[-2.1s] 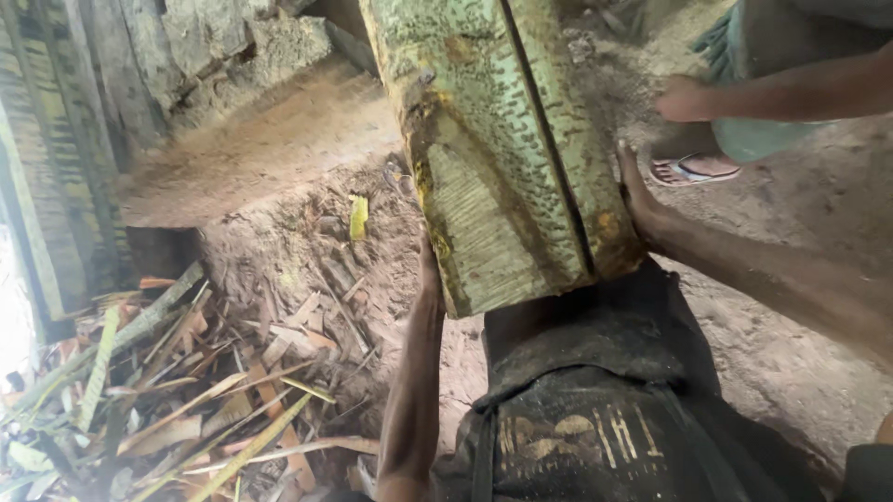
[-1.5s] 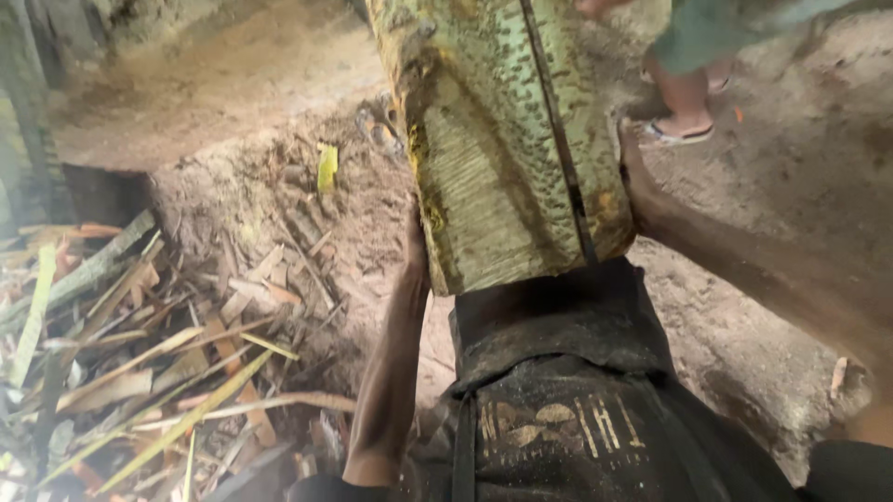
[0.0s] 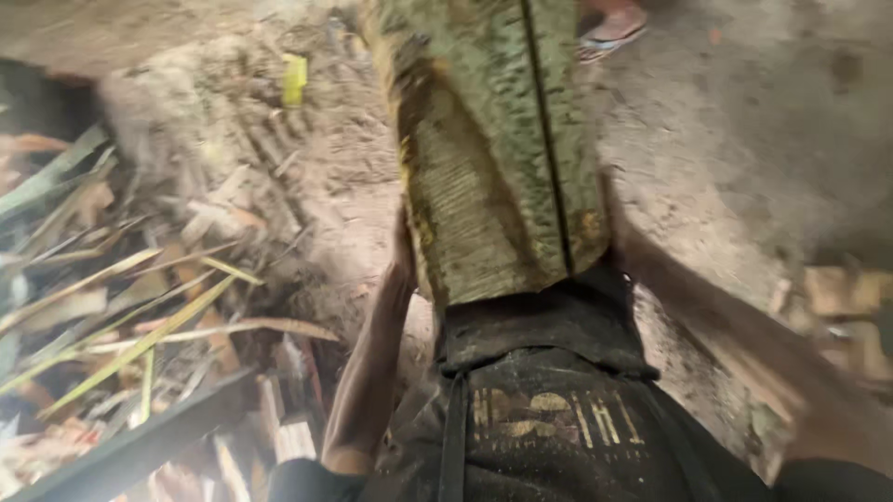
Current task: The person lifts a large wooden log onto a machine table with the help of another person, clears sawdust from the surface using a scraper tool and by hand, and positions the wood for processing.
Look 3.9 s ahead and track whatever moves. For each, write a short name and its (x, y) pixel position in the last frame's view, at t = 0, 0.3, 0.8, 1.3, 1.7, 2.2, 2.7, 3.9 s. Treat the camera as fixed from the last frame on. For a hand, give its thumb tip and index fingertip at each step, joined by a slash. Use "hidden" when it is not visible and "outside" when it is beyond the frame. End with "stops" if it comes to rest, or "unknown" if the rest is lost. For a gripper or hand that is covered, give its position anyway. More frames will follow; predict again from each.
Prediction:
large wooden log: (467, 151) (508, 199) (606, 247) (560, 130) outside outside outside outside
narrow bark-covered wood slab: (572, 139) (603, 173) (709, 199) (660, 68) outside outside outside outside
left hand: (402, 205)/(441, 202) (441, 259)/(480, 250) (532, 321)/(571, 305) (498, 231)/(533, 219) (389, 81)/(434, 79) outside outside outside
right hand: (602, 169)/(550, 182) (653, 224)/(595, 229) (768, 262)/(698, 270) (708, 138)/(650, 157) (599, 2)/(561, 43) outside outside outside

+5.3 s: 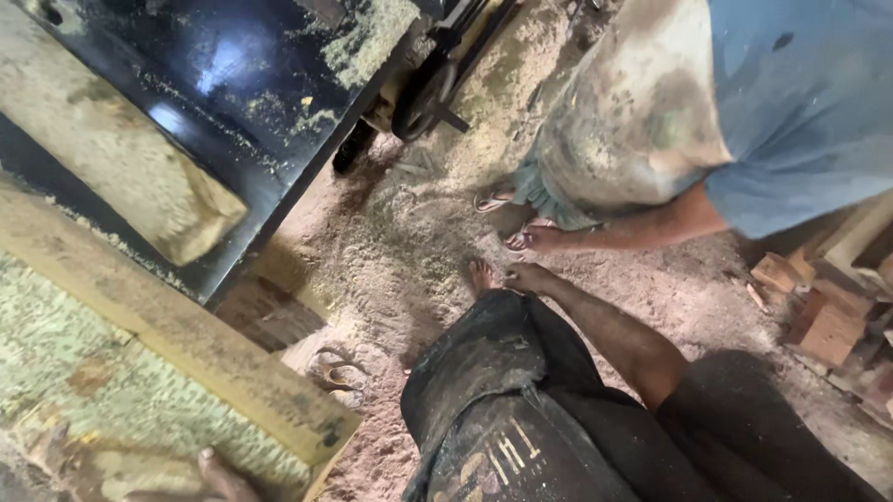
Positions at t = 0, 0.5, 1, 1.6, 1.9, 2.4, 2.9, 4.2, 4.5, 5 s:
large wooden log: hidden (162, 410) (155, 393) (158, 401) (156, 396) (146, 407) stops
narrow bark-covered wood slab: (112, 139) (112, 139) (112, 139) (112, 139) (112, 139) (112, 139) (112, 139) (112, 139) (112, 139) (122, 94)
right hand: (498, 285)/(501, 271) (490, 237)/(490, 237) (481, 237)/(471, 237) (422, 226)/(422, 219) (431, 209)/(431, 206) (459, 205)/(459, 203) (368, 155)/(364, 152) (257, 127)/(257, 123) (245, 125)/(249, 120) (178, 85)/(191, 85)

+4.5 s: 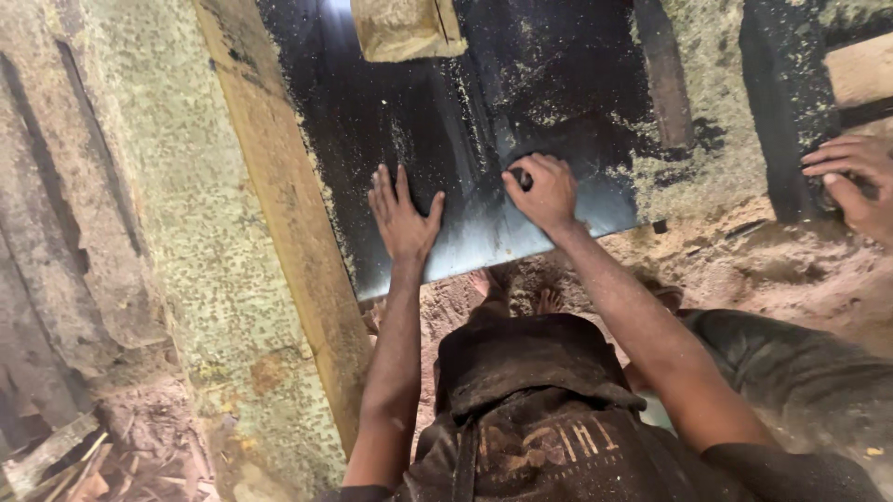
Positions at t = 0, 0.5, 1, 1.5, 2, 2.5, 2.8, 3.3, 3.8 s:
narrow bark-covered wood slab: (407, 29) (424, 16) (406, 15) (406, 15) (437, 143) (451, 201) (463, 243) (472, 285) (484, 317)
left hand: (441, 194)/(396, 165) (440, 105)/(376, 77) (431, 104)/(360, 77) (452, 154)/(387, 122) (475, 206)/(400, 175) (496, 257)/(416, 229) (507, 281)/(430, 254) (519, 324)/(444, 295) (530, 375)/(450, 340)
right hand: (507, 174)/(514, 171) (479, 94)/(487, 93) (414, 113)/(452, 89) (437, 155)/(464, 117) (462, 207)/(492, 175) (478, 261)/(504, 228) (492, 296)/(523, 249) (507, 332)/(527, 282) (513, 379)/(539, 325)

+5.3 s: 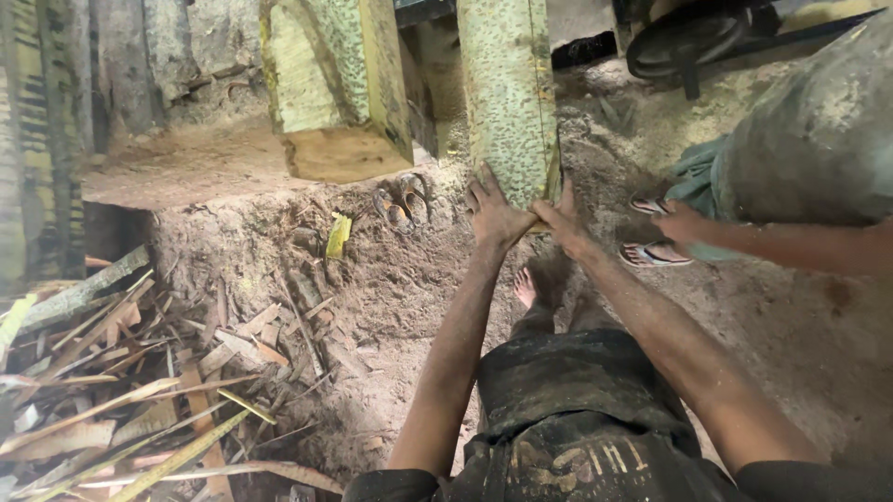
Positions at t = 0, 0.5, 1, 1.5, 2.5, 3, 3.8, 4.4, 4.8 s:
narrow bark-covered wood slab: (509, 105) (516, 138) (524, 182) (531, 241) (560, 415) (651, 454) (603, 288) (562, 114) (530, 70)
left hand: (552, 213)/(480, 165) (554, 259)/(486, 215) (561, 309)/(496, 262) (576, 370)/(504, 319) outside/(529, 485) outside (627, 454)/(639, 439) (583, 249)/(589, 252) (539, 159)/(527, 158)
right hand: (537, 203)/(556, 174) (539, 253)/(568, 219) (550, 304)/(577, 265) (559, 350)/(577, 311) outside/(614, 492) outside (652, 417)/(649, 398) (598, 204)/(610, 181) (551, 121)/(569, 99)

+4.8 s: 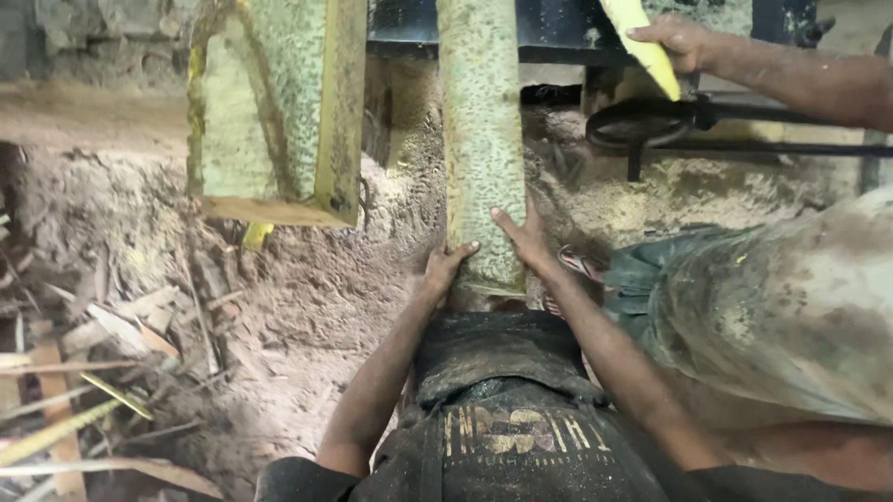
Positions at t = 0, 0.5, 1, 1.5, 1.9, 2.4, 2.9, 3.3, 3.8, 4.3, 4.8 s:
narrow bark-covered wood slab: (483, 146) (471, 153) (443, 98) stops
left hand: (474, 248)/(464, 233) (466, 296)/(430, 240) (455, 249)/(440, 214) (462, 227)/(460, 204) (469, 85)/(452, 69) (460, 17)/outside (449, 6)/outside (447, 3)/outside (446, 7)/outside (447, 5)/outside (447, 7)/outside
right hand: (492, 214)/(514, 187) (492, 270)/(518, 239) (473, 283)/(476, 267) (493, 223)/(492, 209) (535, 186)/(531, 175) (577, 60)/(578, 45) (583, 11)/(588, 11) (582, 12)/(585, 11) (583, 8)/(585, 6) (586, 7)/(589, 7) (585, 15)/(587, 12)

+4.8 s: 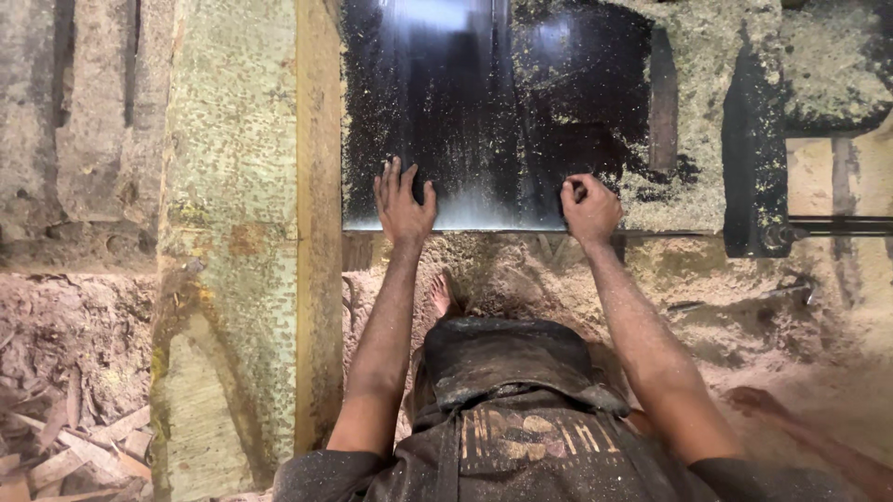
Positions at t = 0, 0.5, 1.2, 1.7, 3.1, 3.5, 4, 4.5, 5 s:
narrow bark-covered wood slab: (431, 291) (431, 291) (431, 291) (494, 70) (495, 335) (485, 425) outside outside outside
left hand: (429, 182)/(412, 165) (427, 184)/(414, 167) (450, 169)/(434, 150) (488, 101)/(465, 86) (505, 365)/(483, 329) (496, 436)/(466, 395) outside outside outside
right hand: (568, 184)/(570, 181) (565, 188)/(569, 183) (552, 165)/(562, 168) (513, 113)/(562, 93) (497, 374)/(516, 341) (492, 448)/(514, 414) outside outside outside

